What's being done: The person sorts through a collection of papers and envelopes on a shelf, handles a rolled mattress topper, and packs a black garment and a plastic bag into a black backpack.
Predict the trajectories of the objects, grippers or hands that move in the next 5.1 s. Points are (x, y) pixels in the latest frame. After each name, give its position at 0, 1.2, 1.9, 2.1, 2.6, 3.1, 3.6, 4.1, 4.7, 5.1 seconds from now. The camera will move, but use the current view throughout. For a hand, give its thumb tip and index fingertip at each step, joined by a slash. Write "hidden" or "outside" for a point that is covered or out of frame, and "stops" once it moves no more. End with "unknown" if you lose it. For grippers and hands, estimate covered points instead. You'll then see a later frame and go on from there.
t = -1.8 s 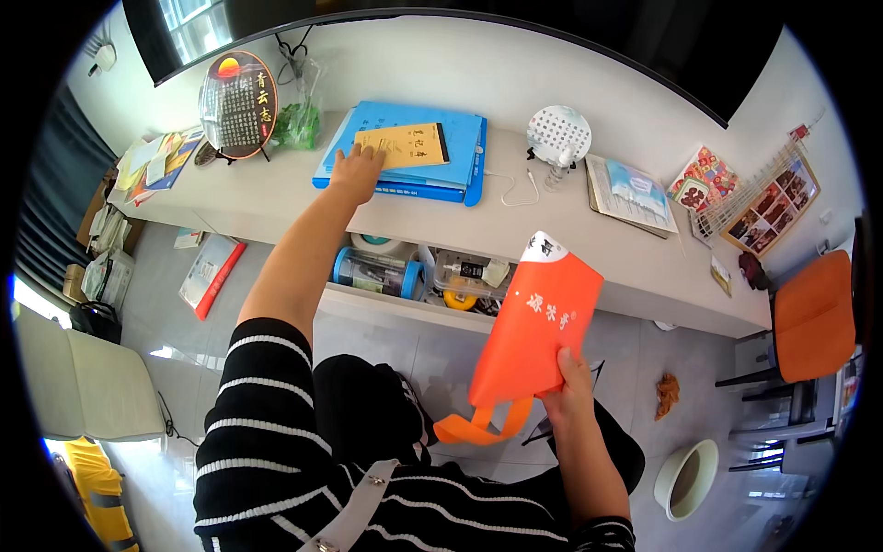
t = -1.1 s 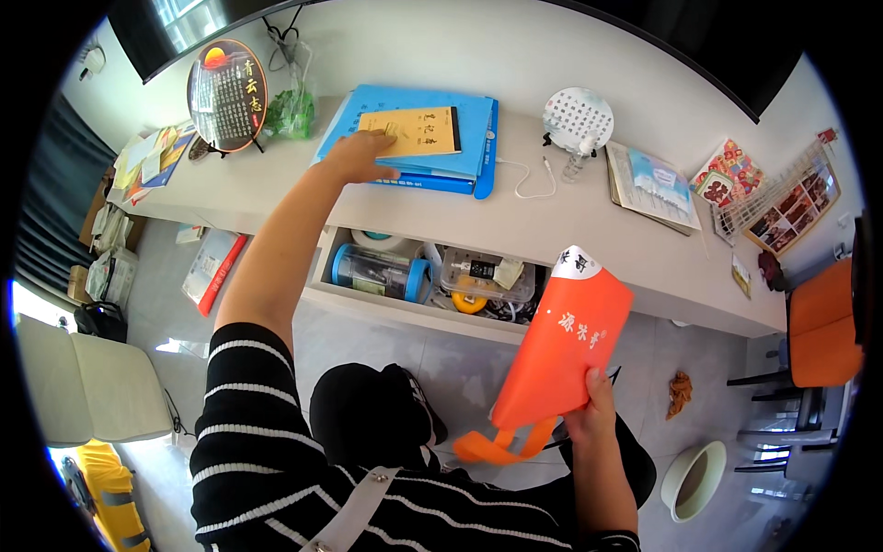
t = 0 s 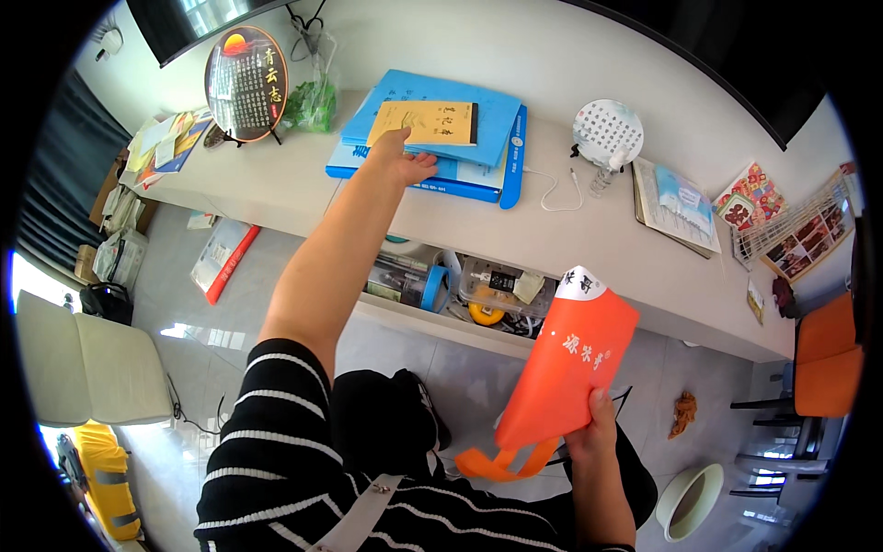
folded orange tote bag: (570, 364) (571, 372) (532, 283) (478, 238) (402, 243) (409, 308) (406, 266) (455, 313) (465, 305) (439, 241)
yellow-brown notebook: (424, 123) (412, 140) (420, 135) stops
light blue folder: (486, 124) (477, 142) (489, 136) stops
white USB cable: (557, 206) (557, 206) (557, 206) (557, 206) (551, 202) (678, 265) (671, 274) (654, 288) (512, 137) (445, 148)
beige drawer: (435, 326) (435, 326) (435, 326) (435, 326) (435, 326) (435, 326) (480, 292) (482, 282) (458, 271) (455, 258)
left hand: (406, 128)/(412, 149) (396, 146)/(410, 162) (500, 278)/(514, 280) (465, 253)/(469, 241) (379, 265)/(401, 242) (380, 327)/(400, 288) (388, 299)/(401, 262) (421, 327)/(431, 299) (427, 304)/(430, 292) (420, 266)/(427, 246)
right hand: (603, 388)/(575, 369) (605, 395)/(578, 369) (554, 301)/(544, 294) (560, 231)/(546, 242) (571, 221)/(568, 217) (676, 292)/(675, 283) (688, 299)/(681, 289) (673, 303)/(666, 295) (538, 135)/(528, 129) (481, 154)/(475, 144)

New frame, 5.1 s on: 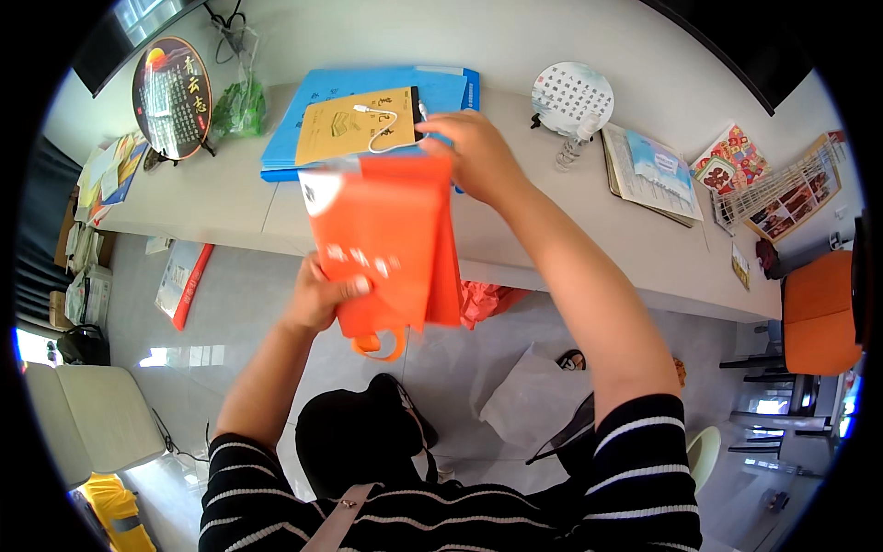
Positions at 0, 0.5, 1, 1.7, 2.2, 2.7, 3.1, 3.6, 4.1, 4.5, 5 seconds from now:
folded orange tote bag: (386, 248) (479, 327) (535, 418) (503, 428) (505, 428) (460, 451) (335, 449) (187, 424) (163, 392) (145, 353) (123, 330)
white USB cable: (386, 135) (397, 120) stops
translucent bag with black zipper: (535, 404) (535, 404) (535, 404) (547, 410) (500, 466) (469, 526) (377, 513) (227, 398) (256, 489) (222, 445) (144, 378)
left hand: (367, 282)/(375, 256) (461, 346)/(465, 318) (508, 436)/(499, 405) (473, 454)/(474, 440) (462, 461)/(474, 445) (410, 499)/(439, 468) (324, 501)/(339, 471) (201, 474)/(194, 439) (168, 448)/(165, 417) (149, 403)/(150, 375) (121, 366)/(133, 348)
right hand: (427, 138)/(419, 127) (499, 337)/(492, 317) (555, 424)/(543, 408) (535, 408)/(553, 399) (512, 436)/(511, 425) (478, 487)/(471, 476) (382, 479)/(370, 470) (215, 454)/(240, 430) (179, 405)/(207, 386) (153, 363)/(180, 354) (122, 329)/(144, 328)

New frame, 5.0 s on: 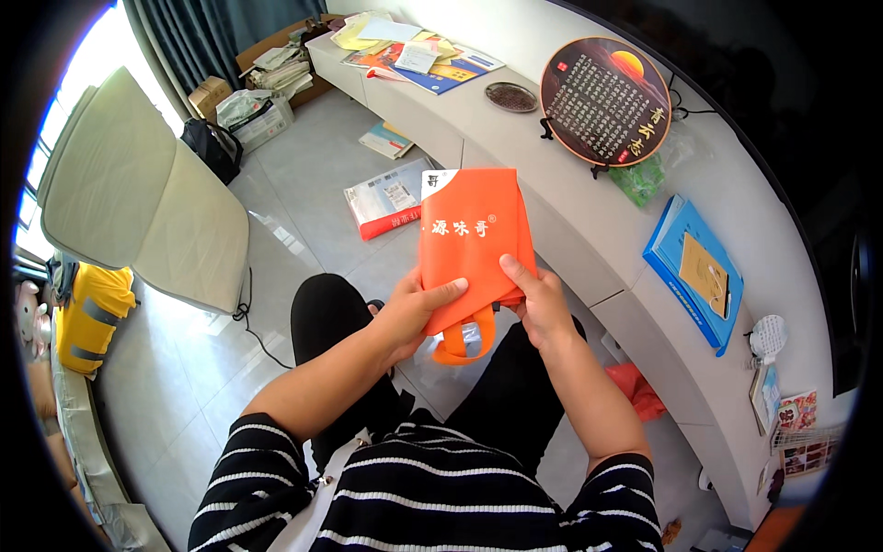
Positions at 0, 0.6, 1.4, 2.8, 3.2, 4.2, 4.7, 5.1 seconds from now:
folded orange tote bag: (473, 241) (402, 189) (438, 194) (422, 202) (422, 202) (422, 202) hidden hidden
translucent bag with black zipper: (426, 295) (354, 168) (456, 182) (510, 263) stops
bubble mailer with red edge: (385, 200) (385, 200) (385, 200) (396, 200) (349, 167) (318, 70) (302, 89) (299, 83)
left hand: (464, 279)/(462, 265) (391, 206)/(394, 207) (400, 173)/(407, 168) (376, 196)/(375, 207) (328, 180)/(338, 187) (286, 83)/(299, 83) (276, 99)/(285, 103) (274, 96)/(283, 99)
right hand: (510, 254)/(494, 262) (425, 188)/(420, 204) (459, 201)/(469, 203) (411, 216)/(411, 225) (361, 171)/(366, 172) (410, 70)/(438, 56) (420, 70)/(443, 64) (438, 49)/(453, 48)

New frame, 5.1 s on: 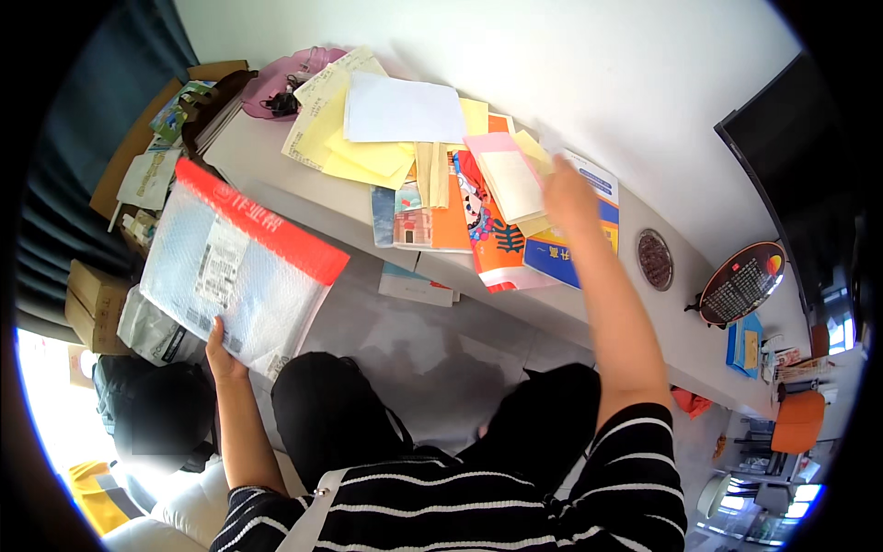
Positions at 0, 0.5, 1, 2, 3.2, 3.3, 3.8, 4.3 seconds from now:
bubble mailer with red edge: (240, 268) (302, 303) (297, 284) stops
white paper receipts: (517, 179) (528, 172) (430, 212) (427, 224) (425, 203) (395, 212) (379, 236) (390, 237)
pink paper sheet: (487, 144) (487, 144) (487, 144) (509, 173) (463, 168) (433, 172) (406, 192) (435, 208)
small bunch of yellow sheets: (533, 152) (533, 152) (533, 152) (533, 152) (543, 206) (532, 208) (525, 211) (518, 212)
left hand: (217, 320)/(228, 305) (287, 320)/(291, 316) (398, 226)/(405, 221) (423, 218)/(425, 216) (411, 199)/(422, 192) (401, 191)/(423, 189) (380, 202)/(391, 198) (405, 210)/(413, 210)
right hand: (546, 178)/(555, 163) (541, 184)/(544, 187) (468, 205)/(457, 198) (524, 196)/(547, 170) (480, 185)/(483, 178) (440, 218)/(440, 209) (560, 179)/(554, 164) (528, 211)/(531, 186)

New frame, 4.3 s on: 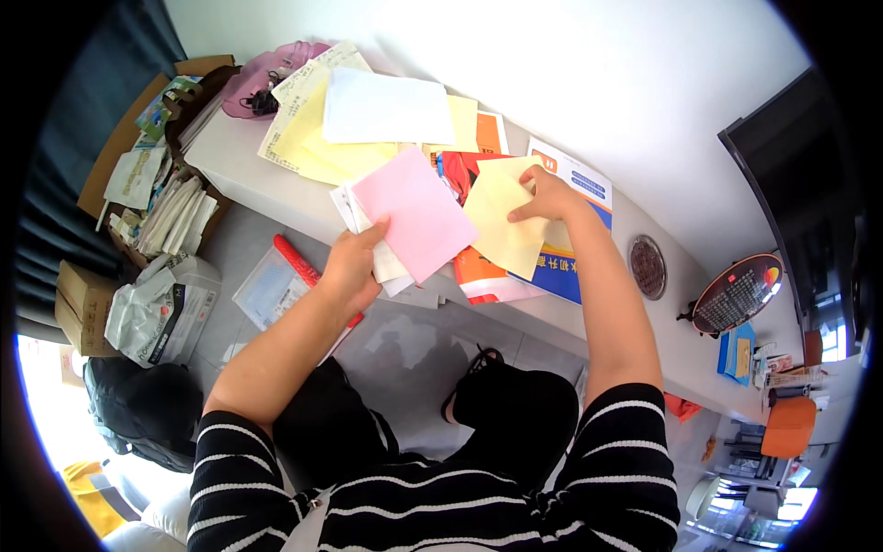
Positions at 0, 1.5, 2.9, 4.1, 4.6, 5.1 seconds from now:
translucent bag with black zipper: (587, 409) (587, 409) (587, 409) (587, 409) (622, 414) (699, 413)
white paper receipts: (370, 241) (378, 209) (361, 225) hidden hidden hidden
pink paper sheet: (415, 214) (427, 194) (412, 203) hidden hidden (554, 504)
small bunch of yellow sheets: (506, 214) (513, 129) (578, 173) (604, 403) (587, 346) (661, 481)
left hand: (385, 215)/(395, 213) (397, 193)/(399, 175) (377, 203)/(383, 193) (593, 405)/(596, 381) (553, 373)/(546, 344) (644, 474)/(665, 437)
right hand: (517, 213)/(521, 187) (529, 129)/(526, 125) (615, 163)/(613, 155) (579, 452)/(611, 429) (654, 421)/(654, 423) (770, 420)/(762, 405)

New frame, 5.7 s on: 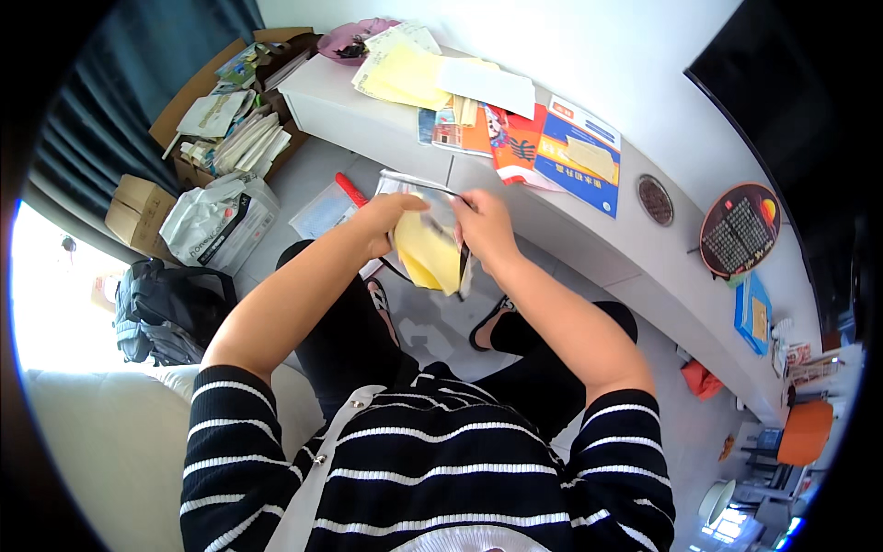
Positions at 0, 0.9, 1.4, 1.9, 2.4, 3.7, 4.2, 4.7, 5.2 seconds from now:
translucent bag with black zipper: (425, 228) (442, 231) (443, 213) (450, 220) (460, 213) (442, 231) (463, 222) stops
small bunch of yellow sheets: (428, 251) (427, 217) (423, 198) (427, 198) (431, 199) hidden hidden hidden hidden
tan folded paper strips: (590, 157) (580, 156) (566, 139) (552, 121) (583, 153) (555, 124) (555, 124) hidden hidden
tan folded paper strips: (465, 110) (465, 110) (465, 110) (552, 118) (580, 146) (561, 132) hidden hidden hidden
white paper sheet: (486, 87) (486, 87) (486, 87) (486, 87) (486, 87) (517, 33) (469, 64) (460, 58) (457, 65)
left hand: (421, 212)/(423, 210) (414, 178)/(417, 205) (408, 173)/(408, 193) (415, 175)/(422, 186) (420, 172)/(428, 182) (430, 166)/(419, 161) (440, 186)/(430, 175) (439, 180)/(430, 174) (436, 178)/(428, 169)
right hand: (453, 202)/(452, 204) (585, 152)/(587, 141) (510, 110)/(520, 105) (558, 133)/(560, 121) (580, 147)/(584, 134) (536, 39)/(531, 30) (463, 78)/(462, 71) (451, 89)/(460, 70) (414, 112)/(422, 87)

